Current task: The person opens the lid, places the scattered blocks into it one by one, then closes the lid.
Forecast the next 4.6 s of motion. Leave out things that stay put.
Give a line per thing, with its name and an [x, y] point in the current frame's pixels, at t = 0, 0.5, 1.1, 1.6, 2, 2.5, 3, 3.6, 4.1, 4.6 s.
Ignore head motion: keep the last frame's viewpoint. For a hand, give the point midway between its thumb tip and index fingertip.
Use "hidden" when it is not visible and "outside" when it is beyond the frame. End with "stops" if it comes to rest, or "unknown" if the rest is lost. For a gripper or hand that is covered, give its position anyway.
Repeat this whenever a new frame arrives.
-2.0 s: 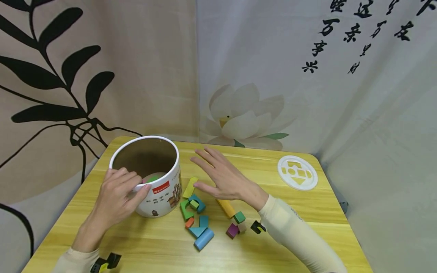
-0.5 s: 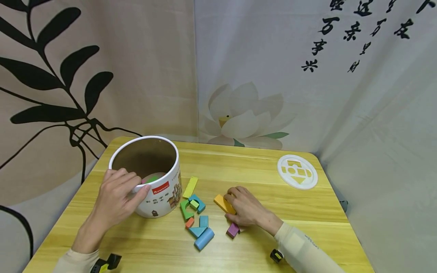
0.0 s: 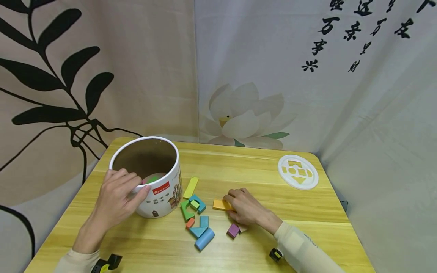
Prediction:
orange flat rectangular block: [224, 205] [226, 203] [229, 186] [219, 169] [201, 158] [172, 150] [149, 150] hidden hidden hidden
right hand: [223, 207] [226, 204] [228, 187] [218, 171] [201, 159] [173, 152] [151, 151] [143, 151] [146, 154] [172, 159]

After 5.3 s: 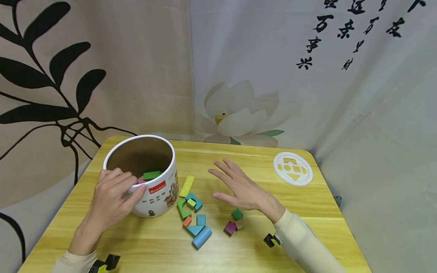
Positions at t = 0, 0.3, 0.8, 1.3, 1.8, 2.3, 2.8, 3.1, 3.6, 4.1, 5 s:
purple cube block: [230, 228] [230, 228] [230, 228] [230, 231] [231, 232] [230, 225] [227, 205] [222, 193] [208, 177] [192, 160] [152, 150]
right hand: [209, 183] [216, 203] [220, 229] [224, 236] [225, 237] [223, 230] [219, 209] [214, 197] [201, 181] [184, 165] [143, 155]

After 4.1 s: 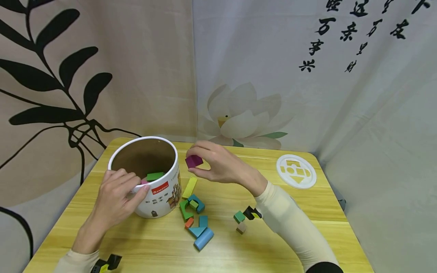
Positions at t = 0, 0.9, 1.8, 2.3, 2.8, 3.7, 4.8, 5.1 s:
purple cube block: [194, 161] [155, 150] [146, 181] stops
right hand: [186, 166] [146, 156] [137, 156] [140, 157] [169, 167] [219, 208] [236, 234] [236, 234]

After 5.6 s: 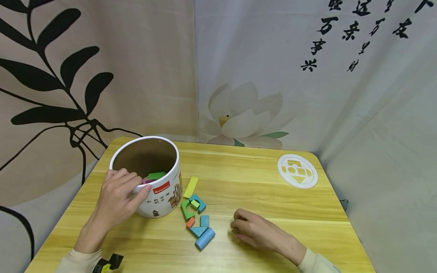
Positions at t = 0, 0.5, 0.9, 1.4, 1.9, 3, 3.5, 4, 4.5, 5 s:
small tan wooden cube: [235, 230] [222, 211] [204, 189] [179, 168] [154, 155] [149, 173] stops
right hand: [231, 234] [218, 215] [200, 194] [174, 172] [149, 159] [140, 158] [151, 160] [189, 167] [215, 189] [229, 210]

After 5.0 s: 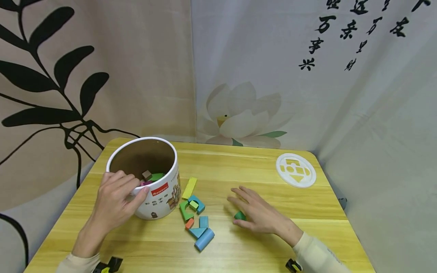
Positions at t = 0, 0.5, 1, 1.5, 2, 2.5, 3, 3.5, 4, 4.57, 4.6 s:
dark green cube block: [240, 217] [239, 218] [239, 218] [239, 217] [235, 205] [220, 187] [195, 161] [166, 152] [152, 154] hidden hidden
right hand: [228, 210] [231, 220] [232, 220] [233, 219] [229, 207] [213, 190] [187, 166] [158, 155] [145, 158] [140, 160] [140, 160]

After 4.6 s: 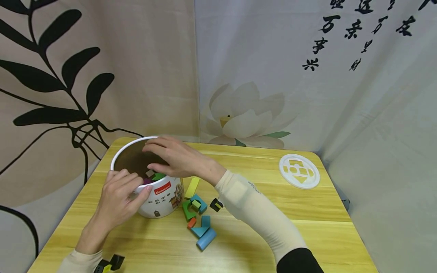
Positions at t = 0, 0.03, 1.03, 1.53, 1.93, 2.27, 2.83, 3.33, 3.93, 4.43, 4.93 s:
blue arch block: [200, 202] [200, 202] [200, 202] [200, 202] [200, 202] [200, 202] [200, 201] [200, 198] [203, 196] [209, 180] [207, 163]
right hand: [143, 159] [143, 159] [163, 160] [188, 173] [196, 189] [195, 200] [197, 204] [201, 201] [205, 199] [211, 185] [209, 167]

